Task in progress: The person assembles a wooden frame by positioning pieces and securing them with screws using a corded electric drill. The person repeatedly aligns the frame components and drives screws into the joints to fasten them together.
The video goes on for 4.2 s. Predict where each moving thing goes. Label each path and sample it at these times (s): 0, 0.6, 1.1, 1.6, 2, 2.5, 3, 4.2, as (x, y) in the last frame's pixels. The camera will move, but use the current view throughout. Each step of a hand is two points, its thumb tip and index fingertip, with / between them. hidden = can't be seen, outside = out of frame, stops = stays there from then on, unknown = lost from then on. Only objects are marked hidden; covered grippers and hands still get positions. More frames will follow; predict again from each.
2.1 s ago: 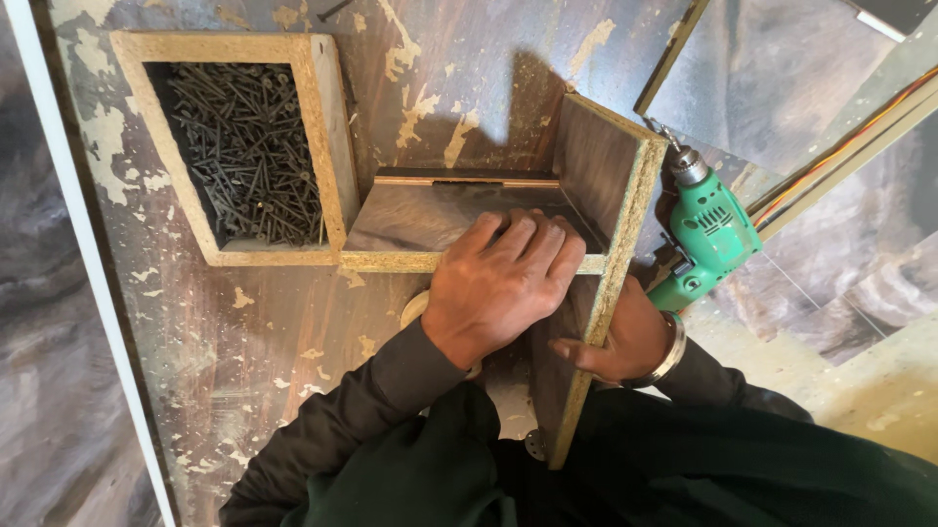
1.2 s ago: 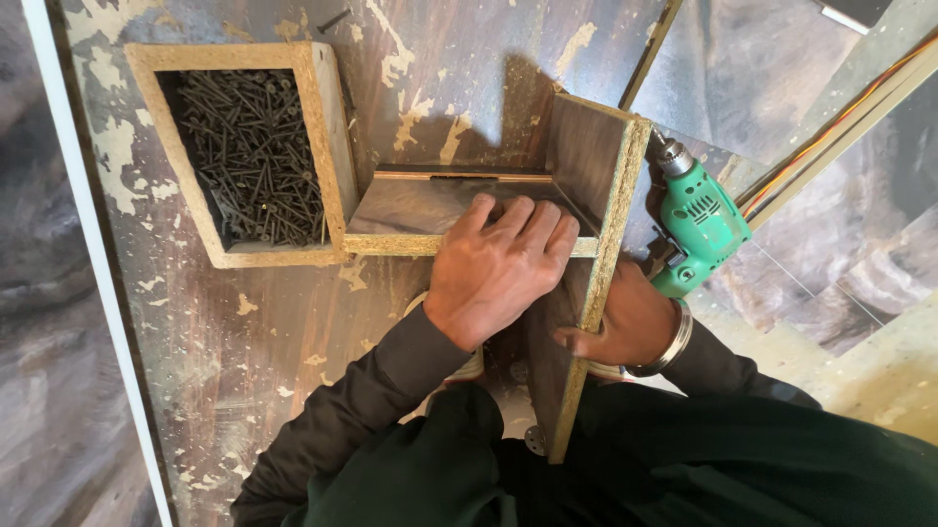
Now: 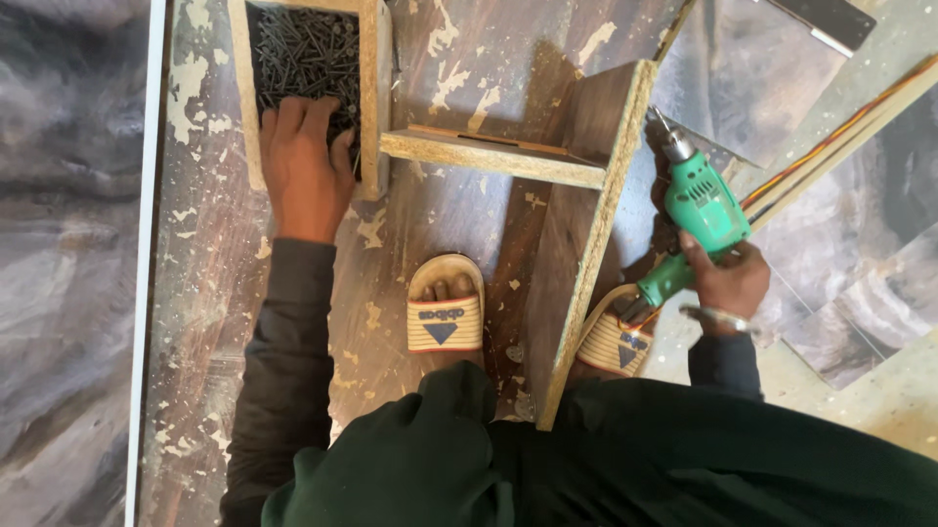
green corded electric drill: (703, 208) (803, 241) (768, 245) (777, 262) (786, 267) (806, 278) (848, 269) (791, 262)
black screw: hidden hidden (555, 131) (581, 141) (588, 154) (624, 173) (674, 169) (601, 202)
left hand: (337, 126)/(332, 106) (401, 115)/(418, 100) (528, 136)/(577, 121) (571, 143)/(583, 135) (590, 146)/(597, 143) (623, 162)/(630, 158) (557, 213)/(571, 150) (534, 161)/(632, 132)
right hand: (672, 219)/(731, 223) (775, 290)/(781, 261) (744, 296)/(782, 246) (752, 308)/(799, 255) (756, 311)/(806, 247) (769, 312)/(843, 243) (827, 316)/(830, 278) (790, 303)/(804, 230)

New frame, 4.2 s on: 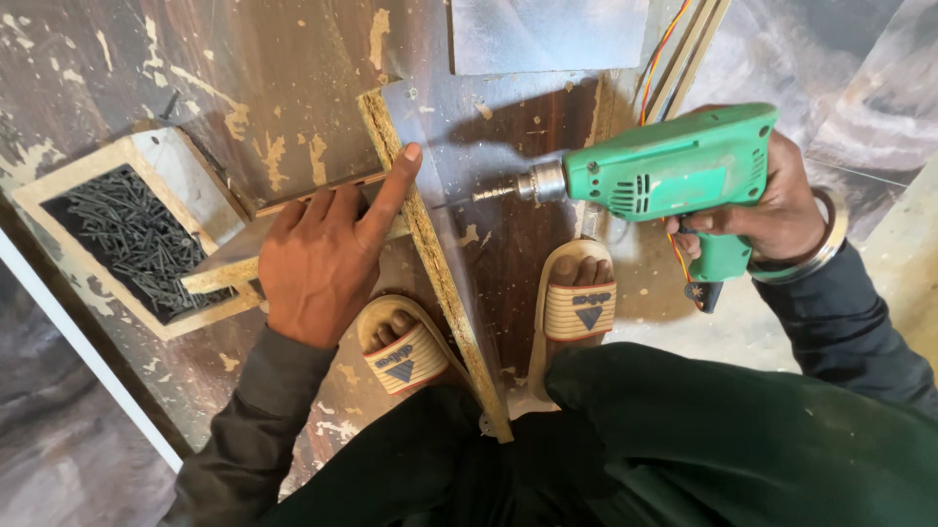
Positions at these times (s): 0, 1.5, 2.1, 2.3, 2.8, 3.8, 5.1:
green corded electric drill: (677, 173) (677, 173) (675, 173) (675, 169) (679, 158) (674, 167) (625, 155)
long laminated board with metal fittings: (443, 263) (451, 287) (452, 288) (437, 253) stops
left hand: (351, 208)/(407, 147) (461, 207)/(451, 202) (473, 224)/(449, 154) (450, 276)/(370, 114) (341, 231)/(336, 207) (352, 242)/(342, 209) (348, 231)/(342, 216)
right hand: (694, 220)/(675, 133) (698, 219)/(673, 145) (694, 220)/(669, 142) (694, 218)/(670, 148) (694, 208)/(671, 130) (701, 214)/(669, 137) (645, 198)/(623, 101)

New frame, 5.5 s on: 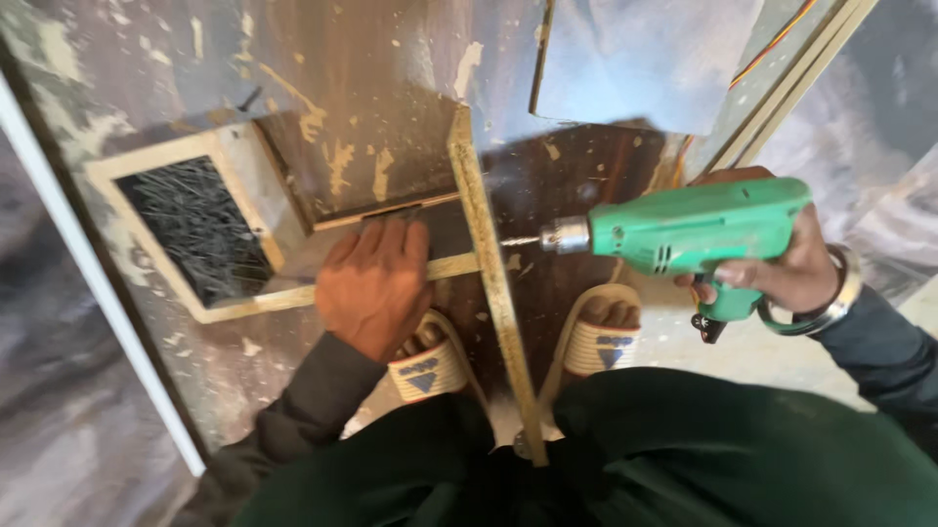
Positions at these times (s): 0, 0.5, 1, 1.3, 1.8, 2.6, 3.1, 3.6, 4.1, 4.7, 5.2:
green corded electric drill: (695, 230) (680, 224) (683, 220) (676, 218) (649, 222) (656, 226) stops
long laminated board with metal fittings: (494, 278) (494, 278) (494, 278) (494, 278) (494, 278) (529, 269) (445, 281) (386, 353) (196, 304) (317, 212) (289, 171)
short laminated board: (374, 252) (356, 252) (363, 257) (365, 255) (365, 258) (424, 225) (519, 107) (443, 173) (518, 232) (487, 247) (455, 251)
left hand: (416, 267)/(416, 243) (417, 255)/(413, 243) (404, 257)/(408, 242) (408, 262)/(411, 249) (411, 294)/(383, 232) (331, 297)/(240, 248) (393, 240)/(286, 148) (318, 225)/(255, 101) (132, 179)/(280, 121) (286, 187)/(351, 168) (388, 291)/(354, 221)
right hand: (708, 260)/(684, 185) (697, 259)/(688, 163) (692, 256)/(675, 170) (689, 251)/(668, 171) (662, 228)/(665, 215) (538, 295)/(530, 247) (513, 237)/(471, 205) (482, 260)/(482, 200) (494, 289)/(492, 245) (432, 255)/(433, 283) (680, 230)/(679, 217)

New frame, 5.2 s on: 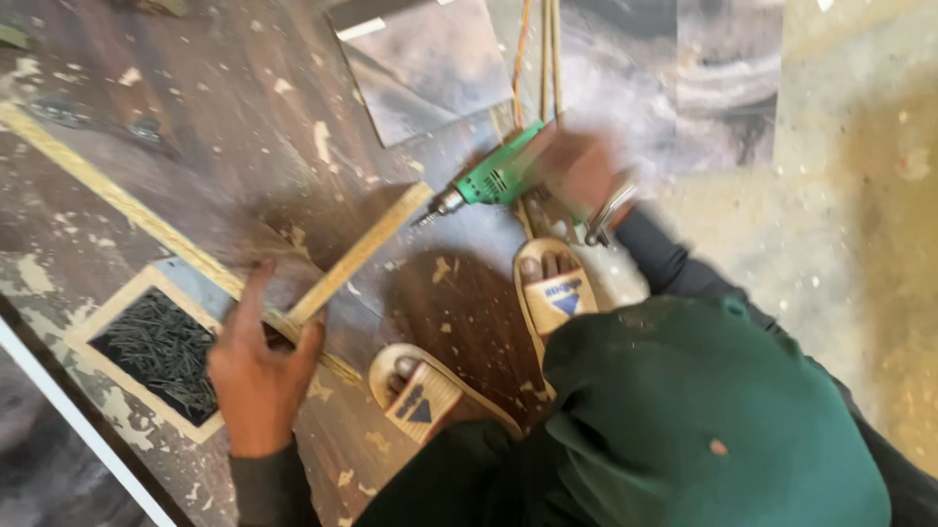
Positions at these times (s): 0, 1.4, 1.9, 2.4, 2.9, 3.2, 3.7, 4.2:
long laminated board with metal fittings: (191, 234) (167, 279) (168, 301) (152, 294) (152, 381) stops
short laminated board: (356, 252) (320, 278) (318, 273) (302, 284) (324, 277) (325, 276) (327, 288) (328, 292)
long marble-patterned laminated board: (623, 88) (612, 68) (646, 78) (411, 177) (387, 216) (390, 197) (385, 196) (389, 204)
left hand: (325, 314)/(269, 265) (280, 334)/(243, 312) (274, 331)/(240, 318) (250, 335)/(213, 325) (322, 309)/(253, 266) (342, 274)/(319, 261) (331, 290)/(321, 271) (332, 293)/(321, 272)
right hand: (523, 160)/(516, 152) (572, 151)/(654, 115) (651, 84)/(685, 73) (462, 221)/(486, 222) (444, 314)/(399, 227) (442, 281)/(397, 226) (445, 291)/(395, 236) (445, 292)/(396, 251)

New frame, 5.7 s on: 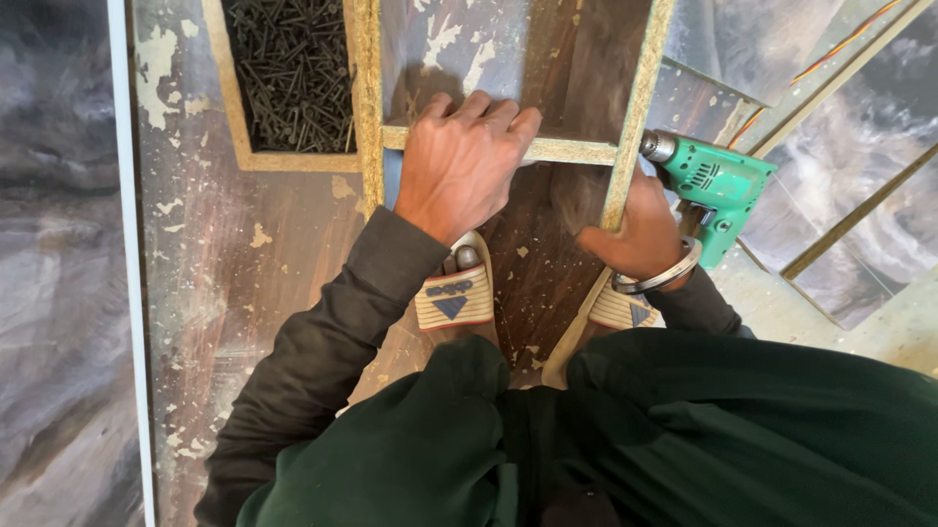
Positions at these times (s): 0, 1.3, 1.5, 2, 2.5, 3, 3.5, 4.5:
green corded electric drill: (717, 179) (715, 175) (719, 167) (894, 215) (848, 220) (834, 209) (818, 201) (825, 227)
short laminated board: (501, 145) (488, 143) (488, 143) (488, 143) (488, 143) (488, 143) (488, 143) (477, 152)
black screw: hidden hidden hidden hidden (588, 67) (597, 82) (669, 91) (645, 170)
left hand: (498, 151)/(513, 123) (304, 84)/(312, 70) (286, 46)/(294, 62) outside (556, 44)/(563, 46) (615, 79)/(600, 59) (645, 149)/(670, 111) (550, 137)/(647, 108)
right hand: (585, 231)/(583, 159) (706, 186)/(722, 187) (720, 181)/(713, 176) (854, 274)/(893, 222) (792, 260)/(877, 172) (793, 260)/(861, 159) (806, 269)/(789, 211) (823, 271)/(818, 204)

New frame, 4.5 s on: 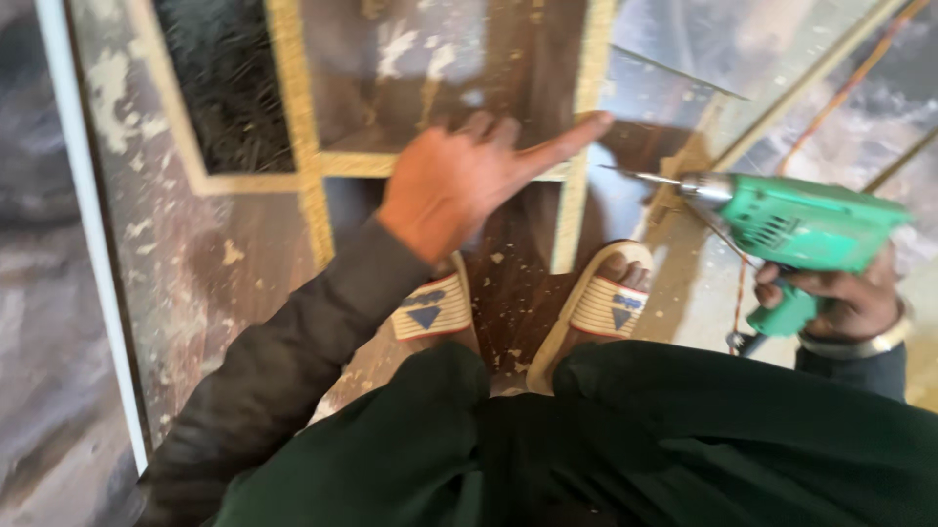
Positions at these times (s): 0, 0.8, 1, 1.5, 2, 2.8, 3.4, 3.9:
green corded electric drill: (803, 227) (779, 205) (783, 201) (808, 206) (788, 209) (760, 224) (799, 198) (786, 198)
short laminated board: (432, 164) (411, 173) (411, 175) (404, 178) (406, 179) (410, 166) (415, 167) (431, 155)
long marble-patterned laminated board: (583, 110) (575, 103) (575, 94) (566, 100) (565, 94) (569, 89) (578, 114) (590, 121)
black screw: (617, 170) (568, 186) (569, 186) (582, 184) (570, 188) hidden hidden hidden
left hand: (506, 146)/(596, 117) (469, 160)/(574, 125) (475, 161)/(576, 126) (476, 165)/(568, 128) (486, 164)/(575, 123) (507, 151)/(595, 108) (514, 143)/(565, 72) (520, 145)/(523, 127)
right hand: (802, 273)/(796, 203) (788, 249)/(787, 170) (794, 240)/(789, 167) (801, 246)/(794, 177) (781, 247)/(778, 190) (757, 269)/(766, 198) (814, 230)/(805, 157) (784, 230)/(771, 176)

